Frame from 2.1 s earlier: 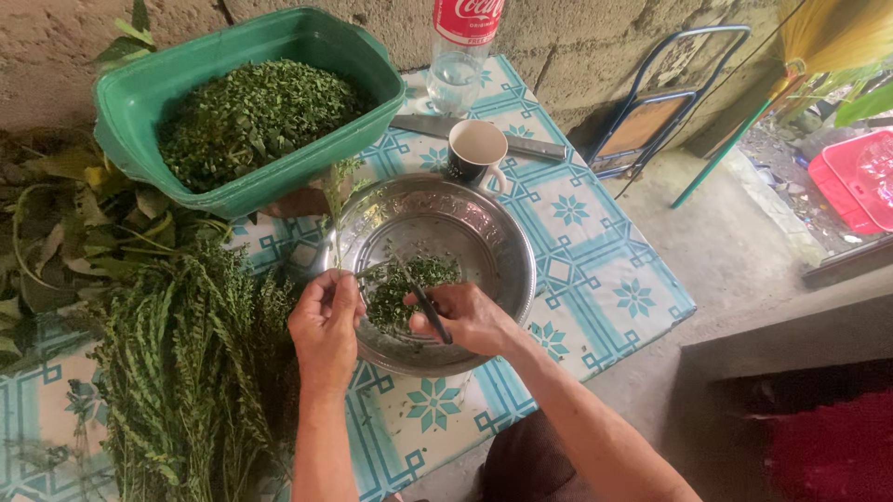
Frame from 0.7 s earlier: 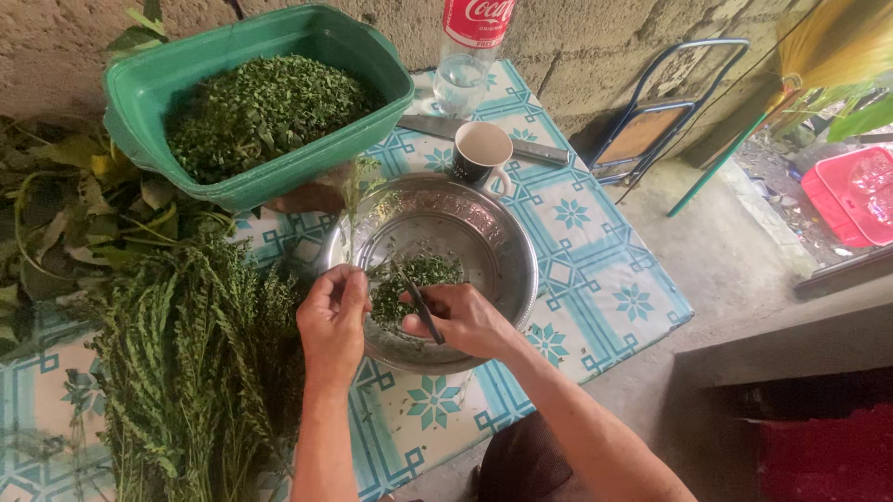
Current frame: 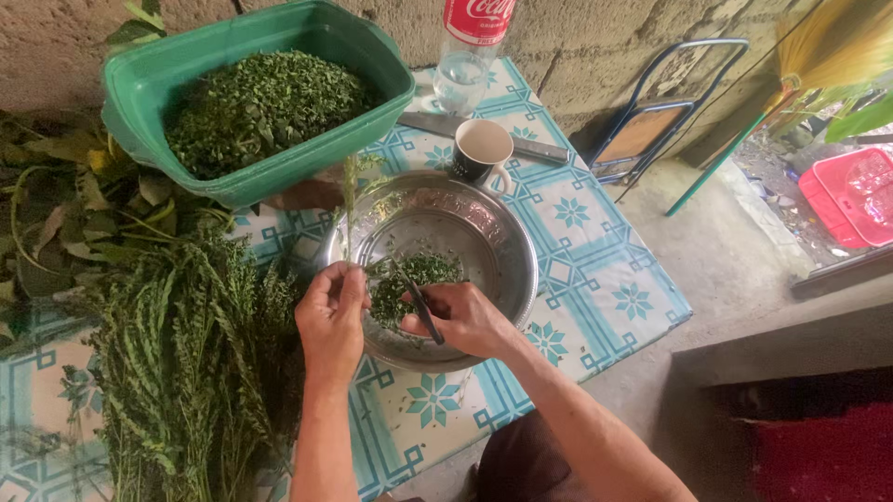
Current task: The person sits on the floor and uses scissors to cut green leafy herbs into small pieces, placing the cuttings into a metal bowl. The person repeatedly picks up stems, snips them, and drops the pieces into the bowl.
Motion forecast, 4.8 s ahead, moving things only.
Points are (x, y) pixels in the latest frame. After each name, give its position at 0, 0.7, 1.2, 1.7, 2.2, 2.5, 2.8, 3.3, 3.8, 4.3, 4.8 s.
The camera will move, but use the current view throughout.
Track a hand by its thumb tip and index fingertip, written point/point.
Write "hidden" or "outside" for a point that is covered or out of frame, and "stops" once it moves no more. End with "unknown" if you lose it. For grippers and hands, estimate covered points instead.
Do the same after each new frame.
green herb sprig: (349, 223) (348, 226) (350, 226) (356, 223) (362, 226) (363, 226) (370, 226) (365, 227) (365, 224) (373, 217) (365, 222)
right hand: (404, 322)/(408, 301) (408, 323)/(412, 304) (403, 324)/(408, 303) (400, 329)/(408, 306) (395, 332)/(403, 319) (395, 333)/(400, 312) (395, 333)/(399, 310) (394, 336)/(400, 312) (394, 334)/(403, 311) (393, 337)/(399, 315) (389, 334)/(393, 309)

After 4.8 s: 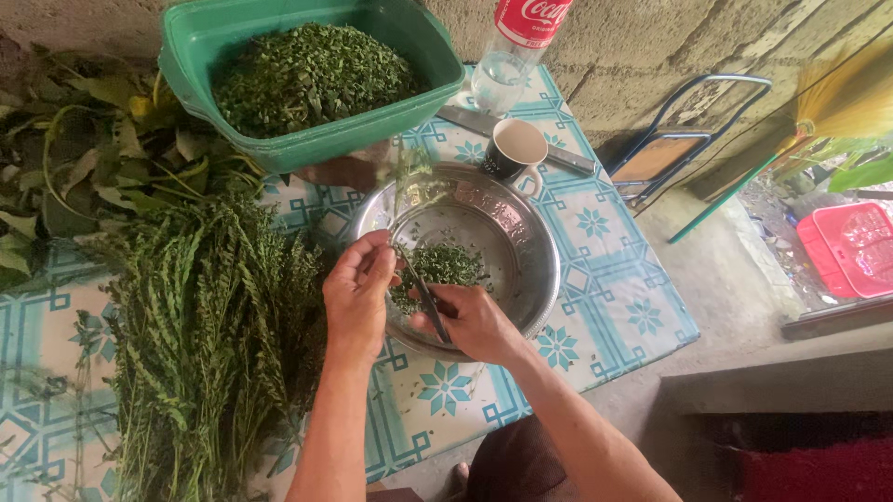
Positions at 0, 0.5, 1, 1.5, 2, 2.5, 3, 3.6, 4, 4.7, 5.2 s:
black-handled scissors: (427, 300) (444, 291) (455, 288) stops
right hand: (412, 319)/(414, 296) (427, 321)/(441, 280) (440, 311)/(452, 291) (447, 299)/(452, 279) (452, 298)/(451, 287) (451, 293)/(451, 281) (448, 296)/(447, 281) stops

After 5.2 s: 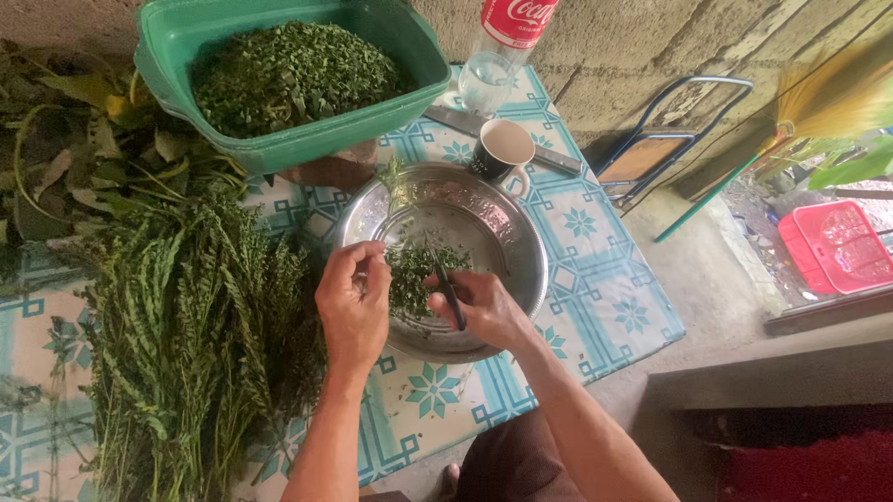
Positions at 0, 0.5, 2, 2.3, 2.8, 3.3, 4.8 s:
black-handled scissors: (445, 286) (434, 290) (429, 295) (436, 292) (434, 301) (413, 301) (449, 291)
green herb sprig: (389, 209) (390, 210) (392, 203) (426, 223) (409, 217) (398, 227) (341, 207)
left hand: (380, 260)/(380, 249) (381, 259)/(381, 249) (370, 260)/(368, 237) (379, 269)/(374, 233) (384, 259)/(394, 252) (396, 260)/(396, 273) (346, 247)/(357, 248)
right hand: (429, 298)/(430, 286) (417, 309)/(422, 290) (414, 313)/(417, 296) (419, 307)/(421, 294) (416, 315)/(420, 304) (416, 314)/(405, 278) (454, 311)/(434, 288)

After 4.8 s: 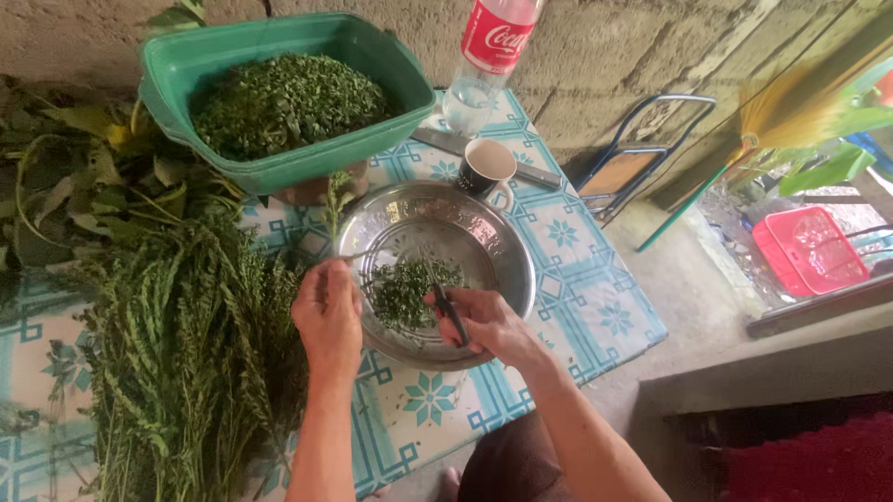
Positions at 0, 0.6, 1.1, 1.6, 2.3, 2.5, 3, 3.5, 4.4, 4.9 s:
right hand: (448, 322)/(427, 300) (438, 311)/(422, 303) (439, 305)/(423, 298) (439, 303)/(426, 301) (437, 303)/(421, 301) (434, 305)/(423, 299) (432, 308)/(419, 303) stops

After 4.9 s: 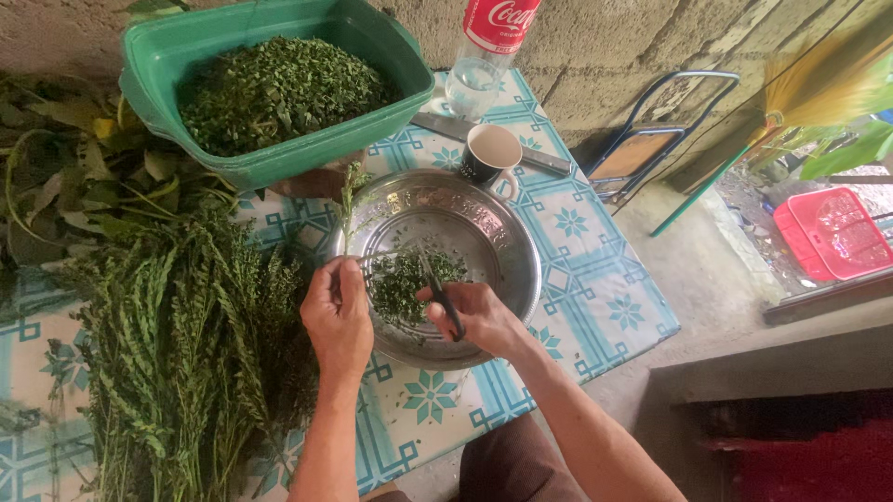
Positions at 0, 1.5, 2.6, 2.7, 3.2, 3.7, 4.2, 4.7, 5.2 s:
green herb sprig: (347, 216) (362, 223) (365, 225) (365, 225) (371, 225) (378, 226) (377, 225) (382, 224) (385, 223)
left hand: (352, 265)/(359, 262) (364, 266)/(367, 263) (368, 267)/(370, 264) (369, 267)/(371, 264) (373, 269)/(375, 265) (380, 269)/(380, 264) stops
right hand: (427, 306)/(420, 299) (422, 317)/(418, 302) (422, 313)/(419, 301) (420, 325)/(417, 307) (420, 318)/(420, 304) (418, 324)/(416, 306) stops

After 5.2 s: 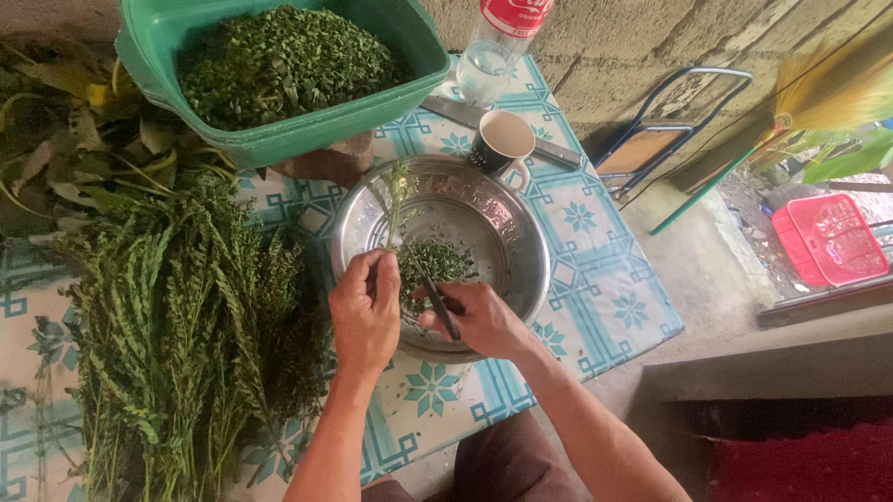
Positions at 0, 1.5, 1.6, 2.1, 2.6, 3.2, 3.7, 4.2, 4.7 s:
black-handled scissors: (433, 296) (429, 299) (429, 298) (432, 299) (434, 296) (446, 286) stops
green herb sprig: (395, 212) (400, 207) (401, 208) (413, 212) (329, 226) (358, 213) (395, 273) (396, 249) (377, 249)
left hand: (392, 259)/(391, 254) (396, 256)/(396, 251) (395, 255)/(396, 250) (370, 260)/(377, 252) (367, 255)/(376, 248) (361, 262)/(354, 250) (365, 265)/(372, 257) (363, 261)/(364, 251) (360, 258)/(361, 252)
right hand: (418, 319)/(419, 293) (416, 322)/(422, 294) (415, 321)/(421, 291) (419, 323)/(421, 296) (423, 319)/(418, 302) (434, 300)/(425, 295) (433, 302)/(427, 297) (448, 299)/(429, 293) (438, 298)/(427, 294)

